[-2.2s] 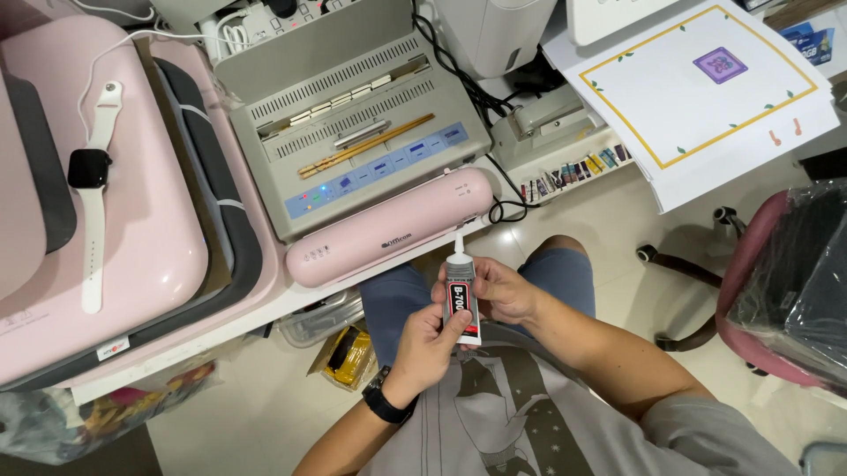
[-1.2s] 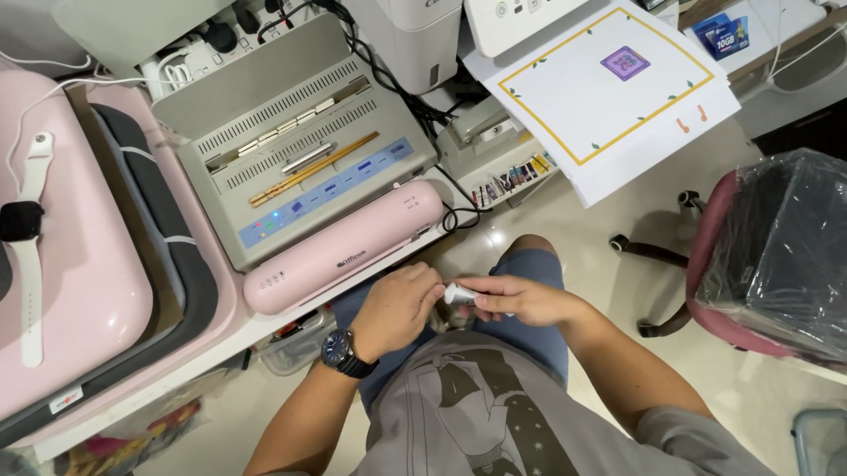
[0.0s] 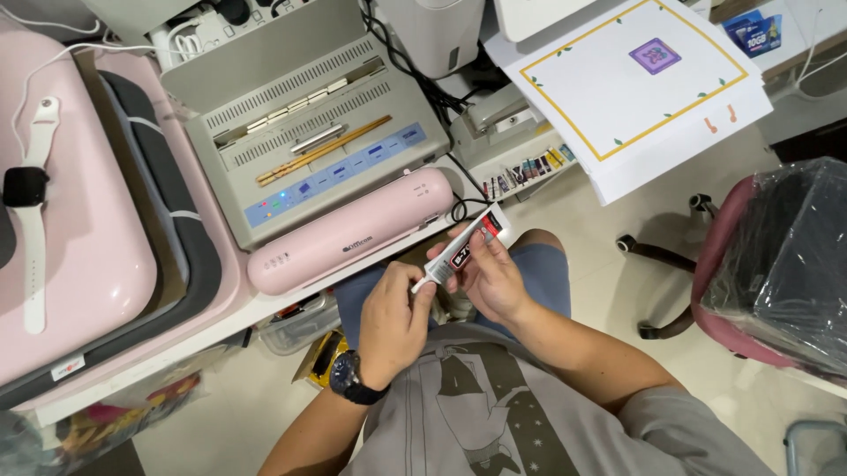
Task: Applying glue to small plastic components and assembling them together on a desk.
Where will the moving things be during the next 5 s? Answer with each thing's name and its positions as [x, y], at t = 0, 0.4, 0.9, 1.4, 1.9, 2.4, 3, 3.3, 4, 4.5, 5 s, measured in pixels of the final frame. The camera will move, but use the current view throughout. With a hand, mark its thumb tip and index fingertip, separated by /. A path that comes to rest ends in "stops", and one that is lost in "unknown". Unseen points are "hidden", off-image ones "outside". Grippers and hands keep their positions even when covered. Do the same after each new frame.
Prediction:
B-7000 glue tube: [462, 246] [424, 243] [410, 250] [409, 246] [417, 246] [405, 256] [466, 205] [447, 219] [440, 231] [438, 242] [441, 241]
small white glue cap: [418, 286] [384, 293] [372, 299] [374, 292] [369, 312] [359, 305] [334, 309] [333, 309] [304, 343] [321, 362] [320, 354]
left hand: [425, 280]/[420, 285] [379, 275]/[390, 312] [366, 270]/[379, 317] [362, 281]/[375, 311] [363, 294]/[354, 339] [345, 293]/[358, 339] [319, 304]/[340, 329] [316, 305]/[346, 311] [344, 325]/[328, 339] [375, 295]/[342, 359] [379, 295]/[340, 351]
right hand: [477, 233]/[451, 234] [435, 224]/[409, 227] [420, 228]/[394, 233] [420, 221]/[393, 226] [436, 218]/[402, 227] [386, 260]/[376, 243] [428, 207]/[426, 205] [417, 220]/[414, 217] [410, 237]/[405, 233] [415, 245]/[405, 243] [425, 236]/[413, 237]

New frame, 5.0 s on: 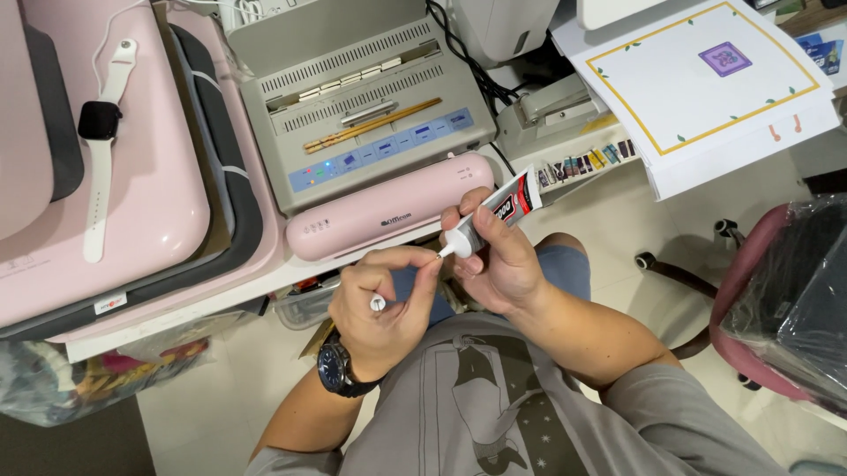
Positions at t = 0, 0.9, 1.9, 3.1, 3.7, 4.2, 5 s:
B-7000 glue tube: [494, 216] [501, 225] [502, 236] [501, 256] [502, 262] [519, 259] [555, 277]
small white glue cap: [377, 304] [388, 324] [380, 322] [388, 343] [393, 344] [422, 372] [416, 393]
left hand: [438, 255]/[397, 304] [438, 262]/[405, 317] [430, 285]/[396, 325] [444, 314]/[403, 346] [449, 326]/[410, 348] [471, 358]/[437, 364] [484, 348]/[429, 376]
right hand: [479, 209]/[466, 209] [488, 221]/[475, 218] [486, 235]/[475, 234] [492, 255]/[475, 258] [503, 264]/[486, 271] [532, 278]/[500, 264] [548, 321]/[510, 268]

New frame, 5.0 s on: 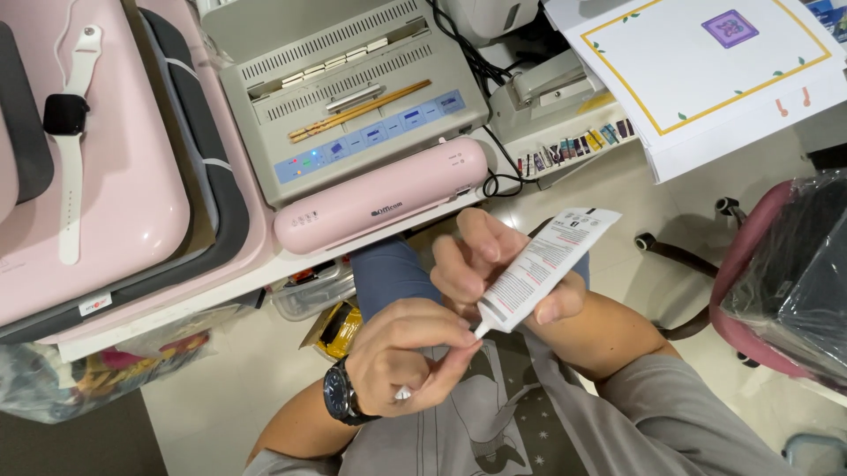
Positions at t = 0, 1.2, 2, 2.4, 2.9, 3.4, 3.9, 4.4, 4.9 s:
B-7000 glue tube: [545, 268] [530, 251] [508, 244] [494, 229] [485, 234] [489, 234] [511, 232] [516, 241] [487, 233]
small white glue cap: [402, 393] [362, 375] [385, 314] [378, 293] [381, 305] [384, 311] [368, 302] [368, 304] [391, 290]
left hand: [472, 343]/[415, 375] [428, 313]/[373, 357] [420, 307]/[386, 308] [427, 315]/[391, 302] [434, 323]/[394, 313] [440, 334]/[400, 321] [435, 316]/[385, 315] [427, 305]/[380, 309] [426, 309]/[400, 298]
right hand: [538, 315]/[498, 260] [492, 297]/[505, 245] [462, 293]/[457, 252] [472, 281]/[458, 238] [480, 275]/[466, 234] [484, 275]/[472, 234] [485, 284]/[482, 243] [473, 288]/[473, 253] [457, 279]/[449, 247]

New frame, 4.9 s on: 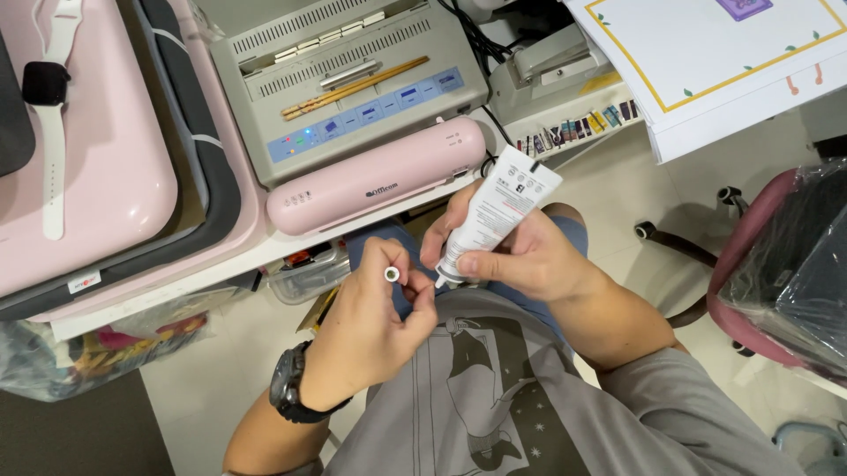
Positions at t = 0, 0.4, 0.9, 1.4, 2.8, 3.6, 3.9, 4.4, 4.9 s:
B-7000 glue tube: [492, 216] [496, 216] [499, 219] [500, 218] [510, 229] [412, 262] [427, 281] [431, 266] [425, 287]
small white glue cap: [392, 274] [393, 261] [396, 282] [395, 275] [403, 335] [373, 301] [392, 326] [394, 329] [401, 337]
left hand: [427, 293]/[400, 282] [432, 298]/[410, 275] [451, 300]/[416, 290] [448, 293]/[411, 285] [470, 297]/[414, 324] [452, 270]/[398, 296] [461, 304]/[416, 318] [439, 283]/[406, 309] [417, 297]/[413, 310]
right hand: [460, 263]/[452, 229] [470, 265]/[461, 218] [489, 255]/[483, 204] [491, 252]/[484, 202] [495, 263]/[490, 218] [450, 327]/[450, 315] [453, 287]/[458, 271] [436, 287]/[437, 276] [444, 284]/[447, 283]

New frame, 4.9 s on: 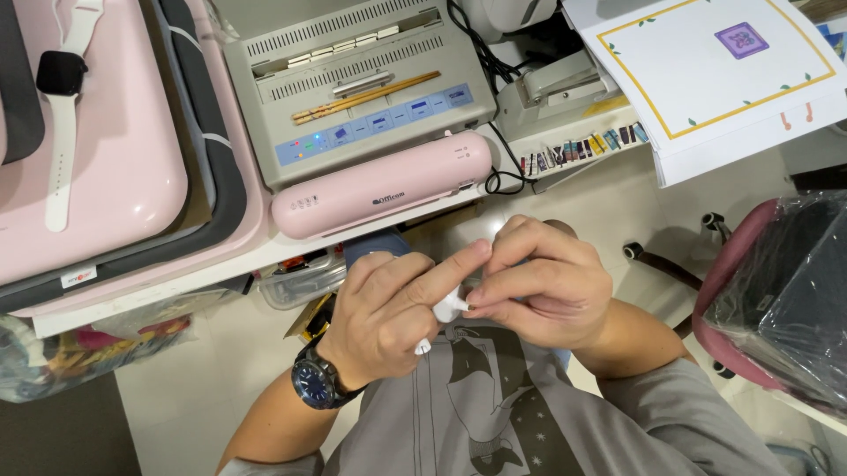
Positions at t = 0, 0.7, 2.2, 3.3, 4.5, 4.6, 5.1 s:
small white glue cap: [422, 348] [442, 330] [441, 334] [415, 294] [410, 279] [411, 280] [422, 287]
left hand: [442, 309]/[432, 321] [423, 290]/[429, 312] [432, 294]/[429, 315] [468, 333]/[423, 290] [466, 311]/[412, 281] [467, 313]/[415, 281] [464, 311]/[430, 281]
right hand: [465, 297]/[469, 296] [488, 279]/[483, 284] [477, 295]/[484, 287] [481, 280]/[485, 288] [475, 272]/[480, 255] [467, 275]/[468, 264] [476, 267]/[470, 273]

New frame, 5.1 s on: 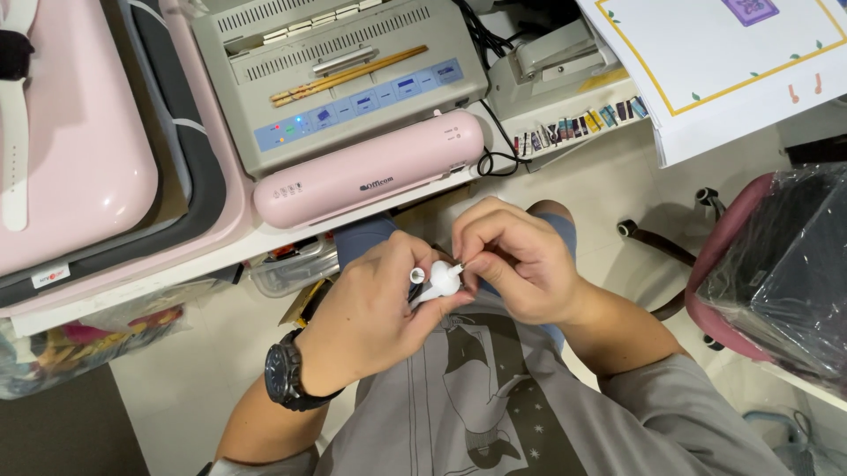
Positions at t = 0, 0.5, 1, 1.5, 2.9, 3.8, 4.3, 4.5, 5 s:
B-7000 glue tube: [438, 283] [439, 282] [442, 290] [430, 300] [413, 332] [439, 305] [423, 337] stops
small white glue cap: [417, 276] [417, 265] [423, 268] [406, 271] [417, 255] [427, 272] [434, 270] stops
left hand: [462, 300]/[425, 270] [470, 300]/[426, 267] [473, 307]/[432, 270] [469, 319]/[416, 286] [465, 287]/[422, 277] [475, 322]/[429, 288] [481, 314]/[435, 291] [482, 312]/[438, 289] [480, 307]/[442, 288]
right hand: [474, 256]/[468, 262] [481, 253]/[472, 257] [473, 237]/[470, 249] [485, 254]/[477, 256] [467, 265]/[460, 253] [484, 274]/[467, 270] [500, 281]/[474, 273] [506, 285]/[476, 271] [482, 281]/[481, 269]

